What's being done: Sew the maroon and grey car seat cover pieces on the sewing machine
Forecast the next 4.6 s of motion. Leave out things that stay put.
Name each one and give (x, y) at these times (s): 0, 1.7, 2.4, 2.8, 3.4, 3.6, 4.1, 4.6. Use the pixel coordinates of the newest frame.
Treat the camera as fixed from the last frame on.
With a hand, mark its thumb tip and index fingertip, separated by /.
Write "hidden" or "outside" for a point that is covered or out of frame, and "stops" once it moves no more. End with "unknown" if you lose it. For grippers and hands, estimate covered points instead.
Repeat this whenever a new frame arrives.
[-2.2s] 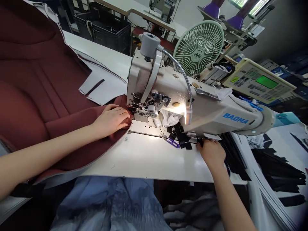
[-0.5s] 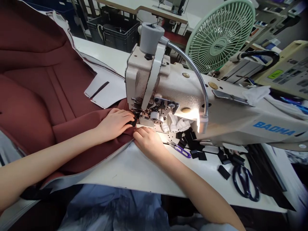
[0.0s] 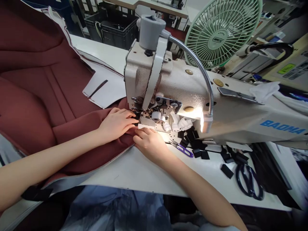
maroon and grey car seat cover: (53, 93) (55, 78) (97, 151) (97, 153) (43, 144) (40, 139) (42, 136) (48, 130)
long black plastic strip: hidden hidden hidden (305, 185) (125, 172) (121, 167) (125, 167) (126, 162)
right hand: (136, 139)/(137, 141) (52, 164)/(65, 167) (237, 165)/(229, 159) (304, 191)/(302, 187) (128, 165)/(131, 158) (129, 159)/(125, 157) (133, 154)/(132, 161) (135, 152)/(133, 158)

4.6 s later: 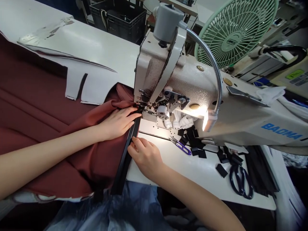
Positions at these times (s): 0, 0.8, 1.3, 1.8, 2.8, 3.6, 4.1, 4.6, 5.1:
maroon and grey car seat cover: (51, 116) (56, 86) (52, 74) (43, 63) (40, 81) (45, 85) (49, 86) (52, 85) (48, 84)
long black plastic strip: (126, 154) (132, 136) (135, 122) (137, 115) (136, 117) (136, 119) stops
left hand: (133, 121)/(139, 115) (138, 105)/(142, 97) (142, 95)/(140, 96) unknown
right hand: (136, 145)/(133, 151) (138, 125)/(137, 127) (141, 122)/(138, 118) (135, 137)/(134, 139) (133, 142)/(128, 141) (135, 145)/(130, 142) (133, 143)/(129, 144) (135, 140)/(133, 147) (131, 143)/(131, 147)

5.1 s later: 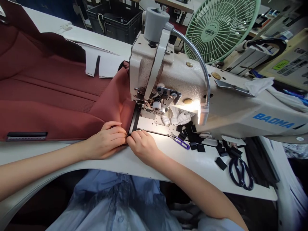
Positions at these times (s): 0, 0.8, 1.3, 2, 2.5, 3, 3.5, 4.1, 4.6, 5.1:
maroon and grey car seat cover: (53, 87) (59, 87) (62, 88) (67, 67) (69, 56) (48, 70) (38, 102) (60, 102) (72, 105) (85, 104)
long black plastic strip: (135, 118) (136, 119) (136, 119) (139, 110) hidden hidden hidden hidden hidden hidden
left hand: (123, 144)/(125, 145) (124, 146)/(133, 138) (127, 143)/(133, 137) (132, 117)/(137, 117) (135, 109)/(135, 109) (99, 129)/(91, 129) (107, 136)/(99, 137) (132, 119)/(132, 118) (131, 121)/(134, 116) (132, 124)/(136, 120)
right hand: (131, 139)/(131, 144) (132, 149)/(130, 149) (135, 148)/(131, 143) (142, 126)/(137, 122) (144, 121)/(140, 113) (130, 118)/(135, 116) (116, 131)/(116, 132) (134, 137)/(133, 141) (135, 141)/(134, 144) (167, 146)/(163, 141)

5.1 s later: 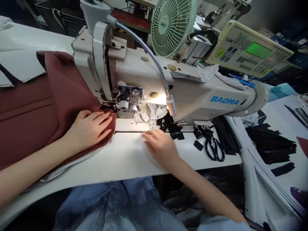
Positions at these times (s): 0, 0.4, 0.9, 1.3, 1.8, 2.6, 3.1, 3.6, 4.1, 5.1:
maroon and grey car seat cover: (38, 116) (49, 112) (25, 110) outside outside (5, 116) (8, 103) (28, 102) (11, 105) outside
small black tab: (198, 145) (199, 145) (167, 144) (114, 116) (115, 115) (113, 113) (115, 109) hidden hidden hidden
small black tab: hidden hidden hidden hidden hidden hidden hidden hidden (161, 125) (111, 120)
left hand: (108, 127)/(112, 122) (111, 128)/(111, 124) (111, 127)/(110, 124) (110, 123)/(111, 114) (107, 120)/(111, 120) (109, 118)/(113, 116) (107, 110)/(111, 112) (109, 123)/(109, 124) (109, 123)/(107, 126) (109, 119)/(113, 119)
right hand: (147, 140)/(143, 136) (193, 144)/(196, 140) (167, 143)/(168, 141) (115, 119)/(114, 115) (118, 119)/(116, 117) (116, 138)/(115, 144) (115, 129)/(111, 128) (120, 131)/(115, 124) (162, 126)/(162, 126) (112, 133)/(110, 136)

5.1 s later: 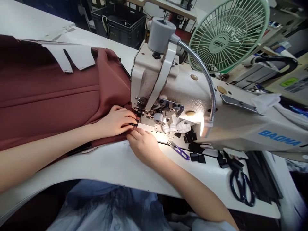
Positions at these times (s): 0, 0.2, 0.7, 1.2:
maroon and grey car seat cover: (58, 96) (61, 95) (63, 91) (55, 87)
small black tab: (133, 124) (136, 122) (137, 115) (139, 113)
left hand: (133, 124)/(136, 125) (134, 123)/(136, 125) (135, 116)/(134, 115) (135, 110)/(134, 110)
right hand: (132, 138)/(129, 140) (134, 138)/(130, 139) (134, 132)/(131, 130) (137, 129)/(132, 125)

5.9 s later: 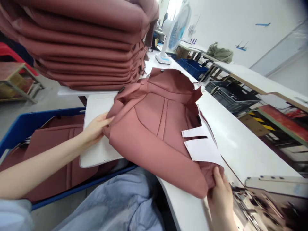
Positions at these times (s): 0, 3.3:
maroon and grey car seat cover: (159, 125) (166, 115)
right hand: (214, 166)/(210, 162) (193, 161)/(190, 162)

